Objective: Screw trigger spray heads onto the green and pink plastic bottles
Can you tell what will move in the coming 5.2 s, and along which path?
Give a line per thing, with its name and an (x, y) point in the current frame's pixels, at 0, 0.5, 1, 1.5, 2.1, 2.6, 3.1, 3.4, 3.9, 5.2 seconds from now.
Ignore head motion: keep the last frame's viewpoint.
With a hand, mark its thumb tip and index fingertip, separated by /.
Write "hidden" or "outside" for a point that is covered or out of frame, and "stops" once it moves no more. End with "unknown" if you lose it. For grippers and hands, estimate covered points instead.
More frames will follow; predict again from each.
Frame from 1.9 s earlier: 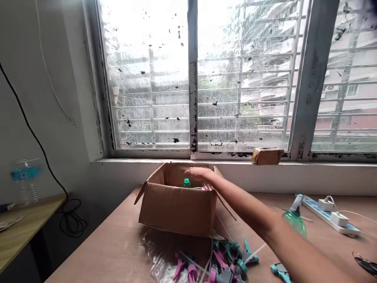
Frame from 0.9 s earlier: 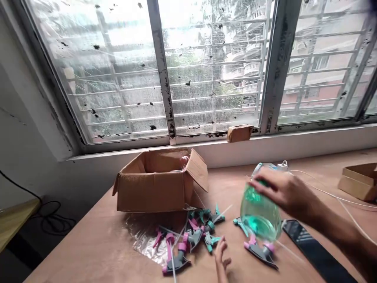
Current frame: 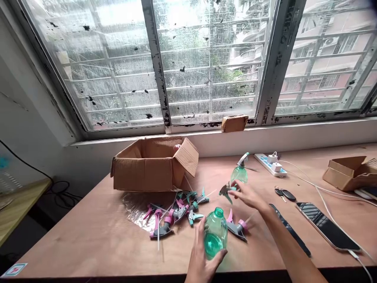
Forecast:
green plastic bottle: (216, 233) (217, 236) (216, 239) (228, 282) outside outside outside outside outside outside
teal and grey trigger spray head: (232, 185) (243, 165) (220, 202) (248, 240) outside outside outside outside hidden outside
left hand: (221, 250)/(205, 217) (221, 255)/(207, 218) (224, 258)/(207, 218) unknown

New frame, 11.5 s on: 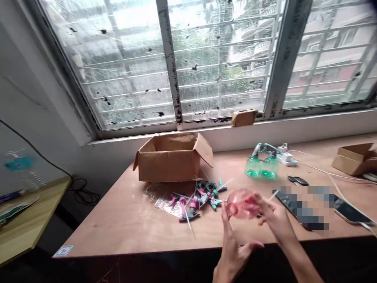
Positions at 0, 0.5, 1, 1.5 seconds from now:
pink plastic bottle: (243, 204) (241, 267) outside outside
pink and grey trigger spray head: (259, 212) (256, 207) (348, 198) (317, 223)
left hand: (261, 248)/(224, 205) (238, 269)/(221, 237) outside/(280, 271) outside/(273, 279)
right hand: (251, 195)/(246, 201) (268, 210)/(256, 204) (355, 214)/(345, 221) (348, 238)/(329, 253)

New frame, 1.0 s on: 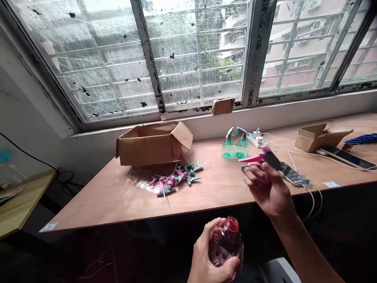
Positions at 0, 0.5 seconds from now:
pink plastic bottle: (225, 245) (220, 252)
pink and grey trigger spray head: (264, 158) (239, 176)
left hand: (236, 262)/(222, 220) (229, 273)/(217, 226)
right hand: (260, 165)/(259, 174) (244, 178)/(239, 194)

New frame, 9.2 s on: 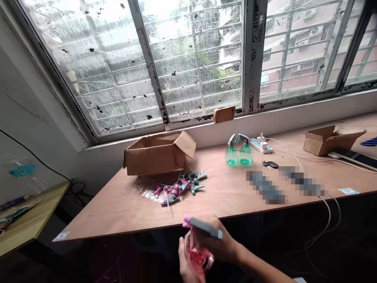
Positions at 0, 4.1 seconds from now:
pink and grey trigger spray head: (202, 228) (195, 234)
right hand: (188, 235)/(196, 244) (186, 245)/(190, 247)

